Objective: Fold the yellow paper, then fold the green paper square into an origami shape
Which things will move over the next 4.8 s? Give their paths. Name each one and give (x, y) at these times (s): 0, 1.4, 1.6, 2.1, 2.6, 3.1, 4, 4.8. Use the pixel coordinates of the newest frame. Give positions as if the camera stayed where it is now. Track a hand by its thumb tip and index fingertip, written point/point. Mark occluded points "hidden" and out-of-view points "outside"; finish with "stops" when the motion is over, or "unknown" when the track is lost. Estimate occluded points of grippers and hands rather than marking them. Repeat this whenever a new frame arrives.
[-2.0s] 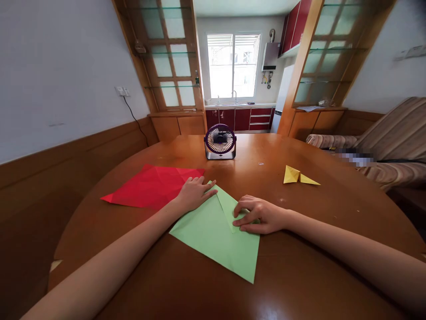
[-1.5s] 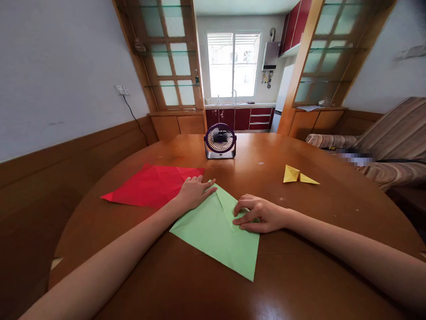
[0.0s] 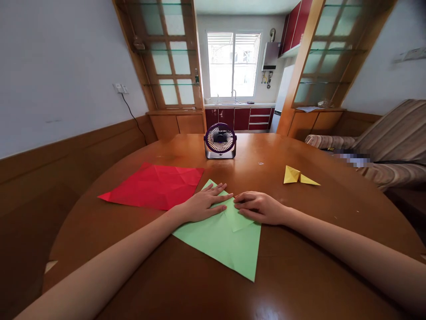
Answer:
left hand: (227, 208)/(235, 196) (215, 187)/(217, 185) (212, 186)/(212, 181) (218, 188)/(217, 179) (225, 195)/(228, 192) (210, 184)/(212, 180) (224, 197)/(228, 193) (207, 185)/(210, 177)
right hand: (242, 213)/(234, 213) (244, 214)/(235, 213) (244, 214)/(235, 213) (243, 213)/(236, 214) (244, 214)/(237, 214) (244, 213)/(237, 214) (244, 214)/(236, 213) (250, 237)/(230, 203)

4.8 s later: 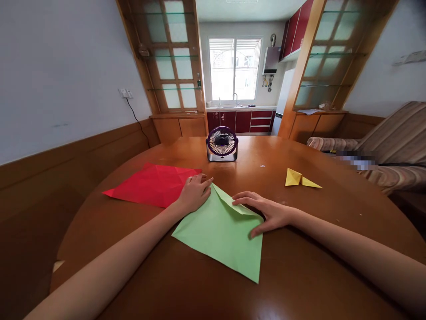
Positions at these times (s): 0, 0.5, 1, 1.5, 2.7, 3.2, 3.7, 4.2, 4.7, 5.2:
green paper square: (226, 228) (241, 222) (235, 210) (241, 209) (238, 190) (239, 188) (241, 188) (245, 192) stops
left hand: (210, 187)/(213, 180) (220, 194)/(220, 197) (211, 186)/(213, 178) (216, 199)/(228, 195) (228, 220)/(232, 207) (228, 208)/(227, 210) (231, 209)/(230, 213) (235, 215)/(231, 219) (233, 210)/(228, 216) (233, 209)/(227, 215)
right hand: (252, 239)/(233, 206) (251, 187)/(249, 188) (243, 204)/(237, 191) (247, 203)/(239, 190) (257, 219)/(242, 204) (261, 218)/(249, 208) (268, 203)/(262, 205) unknown

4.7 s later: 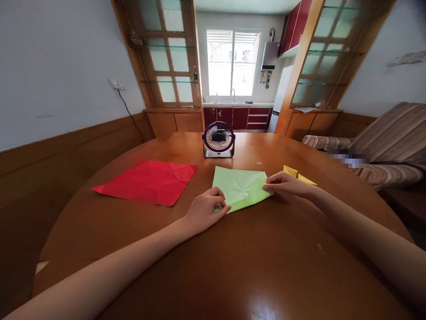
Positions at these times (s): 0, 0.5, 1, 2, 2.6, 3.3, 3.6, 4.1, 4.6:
left hand: (229, 207)/(224, 212) (229, 206)/(223, 212) (233, 208)/(224, 211) (232, 204)/(223, 211) (230, 207)/(237, 204) (231, 210)/(239, 209) stops
right hand: (264, 188)/(273, 195) (260, 187)/(272, 192) (258, 188)/(266, 192) (255, 194)/(257, 182) (256, 194)/(252, 193) (256, 196)/(254, 198) (256, 195)/(253, 198) (250, 198)/(250, 197) (244, 200)/(251, 196)

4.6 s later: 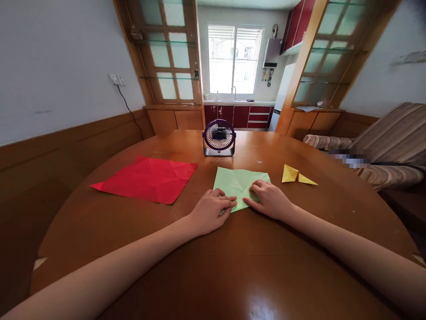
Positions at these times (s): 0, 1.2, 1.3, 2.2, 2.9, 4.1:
left hand: (230, 208)/(239, 206) (228, 214)/(237, 206) (228, 214)/(237, 206) (224, 219)/(235, 204) (221, 222)/(218, 219) (223, 215)/(214, 217)
right hand: (244, 199)/(251, 196) (246, 198)/(250, 194) (246, 198)/(250, 194) (247, 194)/(247, 186) (268, 205)/(265, 204) (252, 190)/(263, 194)

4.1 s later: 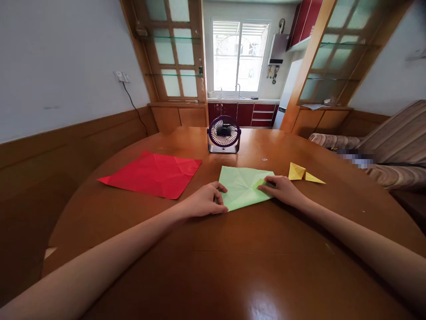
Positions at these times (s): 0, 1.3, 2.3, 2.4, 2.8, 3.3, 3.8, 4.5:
left hand: (230, 211)/(220, 212) (229, 210)/(227, 200) (225, 209)/(245, 210) (224, 209)/(245, 210) (225, 210)/(245, 211) (235, 211)/(248, 209) (240, 221)/(249, 207) (254, 228)/(255, 206)
right hand: (258, 187)/(270, 191) (259, 187)/(269, 191) (263, 184)/(262, 179) (263, 184)/(262, 182) (262, 184)/(262, 186) (259, 190)/(253, 189) (258, 196)/(249, 196) (258, 195)/(250, 197)

